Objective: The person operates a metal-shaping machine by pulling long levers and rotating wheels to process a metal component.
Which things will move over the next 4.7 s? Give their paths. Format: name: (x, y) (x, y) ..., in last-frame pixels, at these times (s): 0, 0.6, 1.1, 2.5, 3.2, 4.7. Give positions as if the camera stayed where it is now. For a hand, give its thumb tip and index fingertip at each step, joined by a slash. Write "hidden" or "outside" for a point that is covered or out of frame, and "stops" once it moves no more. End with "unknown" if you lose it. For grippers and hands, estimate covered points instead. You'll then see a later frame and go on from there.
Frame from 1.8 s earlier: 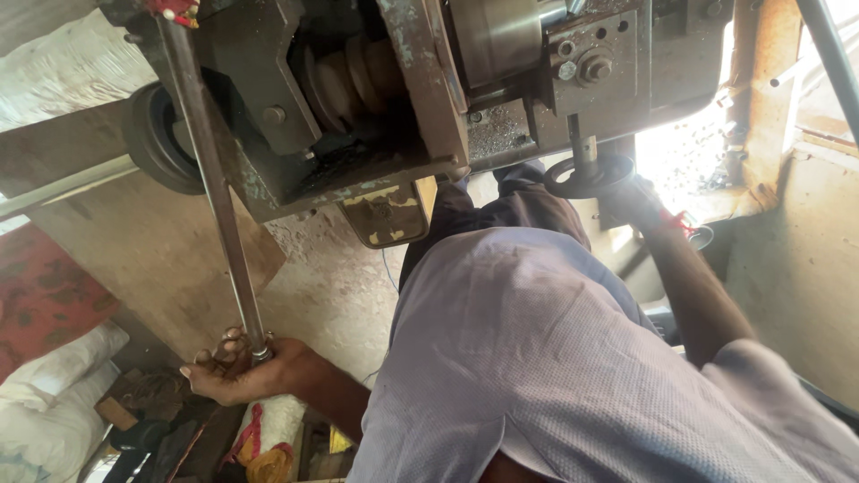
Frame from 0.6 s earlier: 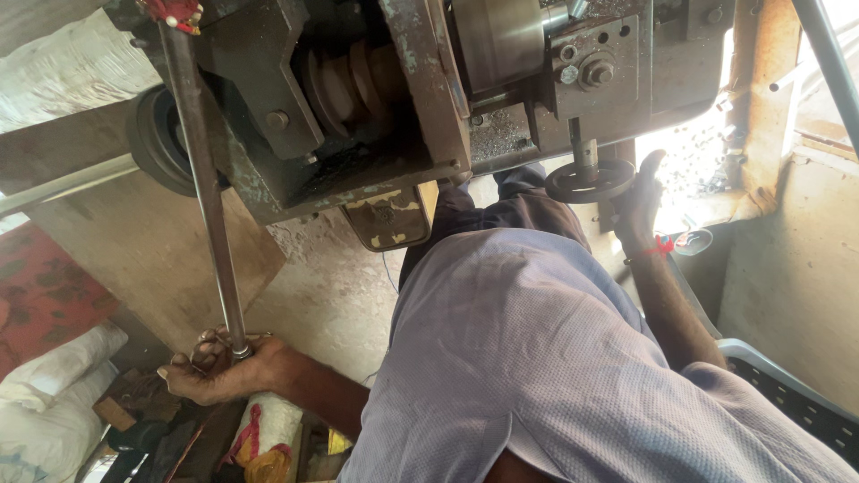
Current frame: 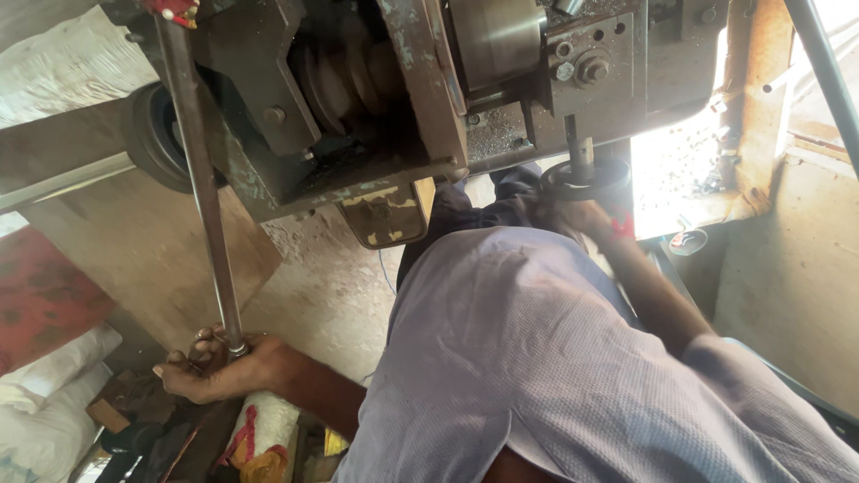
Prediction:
right hand: (546, 180)/(549, 183) (566, 187)/(569, 183) (559, 206)/(553, 193) (546, 202)/(544, 198) (578, 188)/(581, 178) (657, 162)/(605, 172)

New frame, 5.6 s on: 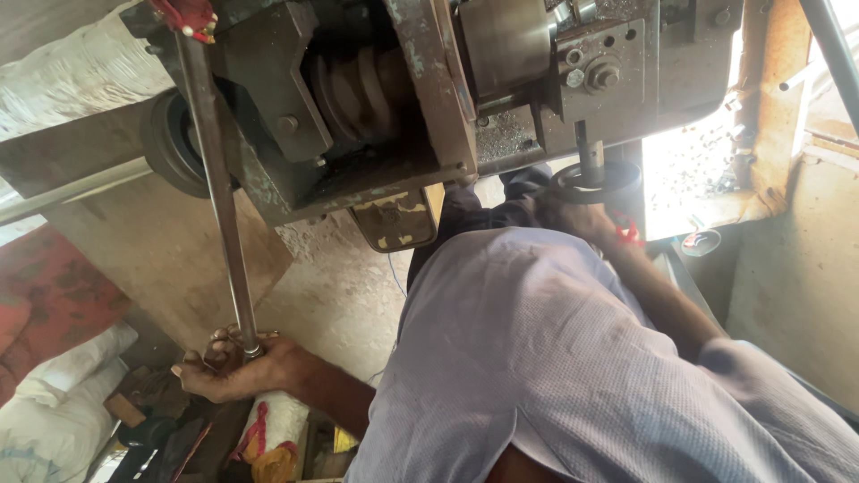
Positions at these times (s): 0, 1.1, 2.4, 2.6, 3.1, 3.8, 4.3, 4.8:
right hand: (548, 179)/(550, 175) (580, 186)/(579, 180) (671, 147)/(608, 159) (580, 193)/(574, 190) (556, 209)/(560, 212) (620, 199)/(609, 180) (676, 161)/(621, 168) (679, 151)/(618, 162)

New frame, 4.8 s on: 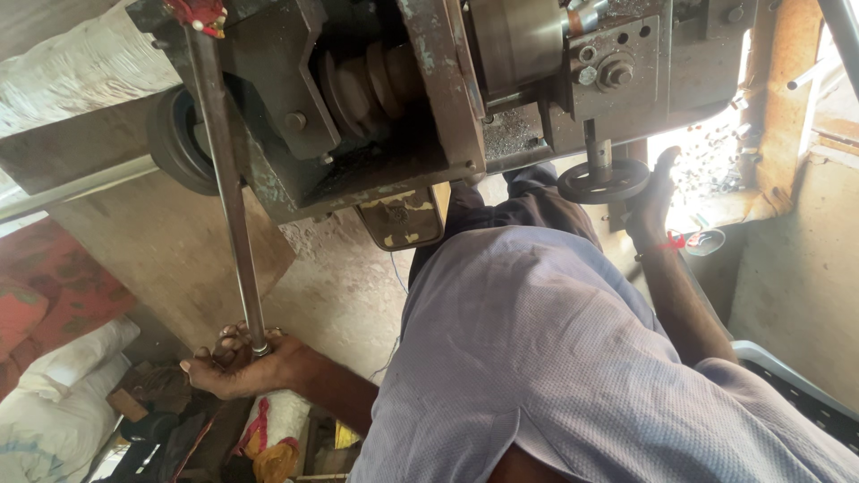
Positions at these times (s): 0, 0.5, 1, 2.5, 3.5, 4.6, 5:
left hand: (187, 366)/(203, 348) (180, 369)/(202, 351) (206, 380)/(216, 357) (181, 372)/(201, 350) (200, 378)/(219, 354) (183, 369)/(202, 351) (185, 367)/(204, 351)
right hand: (680, 152)/(619, 163) (565, 193)/(562, 183) (585, 181)/(576, 174) (677, 151)/(621, 166) (586, 189)/(588, 188) (680, 154)/(621, 167) (593, 195)/(581, 189)

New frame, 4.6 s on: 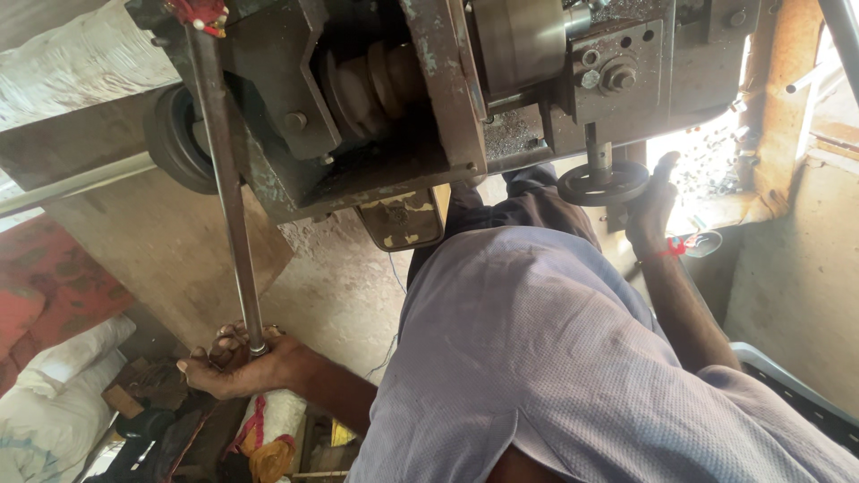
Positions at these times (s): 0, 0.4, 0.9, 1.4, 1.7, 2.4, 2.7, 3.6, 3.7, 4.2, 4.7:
left hand: (180, 368)/(200, 349) (182, 365)/(201, 349) (180, 368)/(201, 347) (180, 374)/(197, 351) (179, 367)/(198, 350) (184, 366)/(202, 345) (181, 370)/(202, 351) (205, 370)/(225, 349) (197, 373)/(214, 349) (175, 372)/(196, 353) (180, 367)/(200, 350)
right hand: (680, 155)/(621, 168) (593, 196)/(581, 190) (559, 212)/(555, 208) (574, 217)/(561, 211) (565, 196)/(562, 184) (681, 155)/(621, 165) (674, 158)/(619, 169) (582, 190)/(586, 185) (569, 183)/(573, 172) (568, 206)/(566, 195) (675, 159)/(622, 171)

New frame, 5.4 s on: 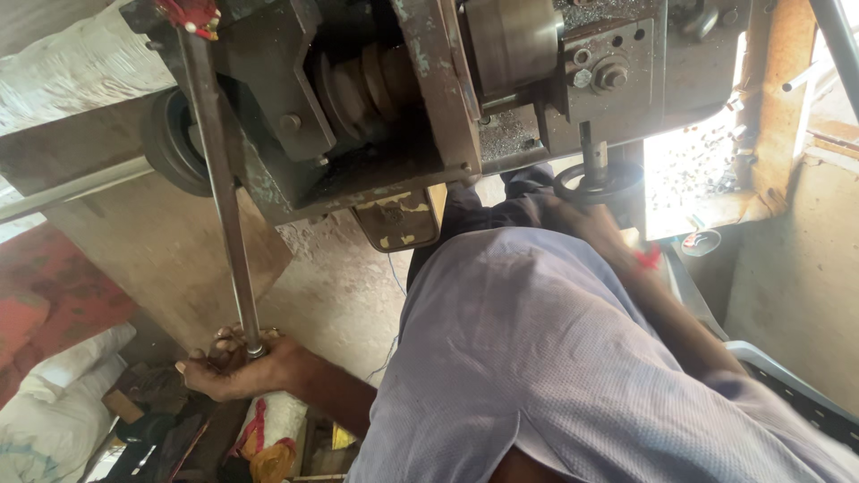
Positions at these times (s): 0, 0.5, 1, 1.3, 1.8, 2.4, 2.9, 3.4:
left hand: (181, 364)/(197, 350) (183, 373)/(196, 351) (174, 376)/(193, 355) (175, 374)/(196, 358) (179, 370)/(199, 351) (175, 371)/(196, 351) (206, 377)/(199, 362) (172, 373)/(192, 352)
right hand: (551, 218)/(550, 210) (549, 201)/(551, 192) (606, 201)/(590, 201) (562, 210)/(573, 212) (679, 152)/(620, 165) (560, 188)/(558, 183) (573, 177)/(576, 180) (615, 191)/(604, 178)

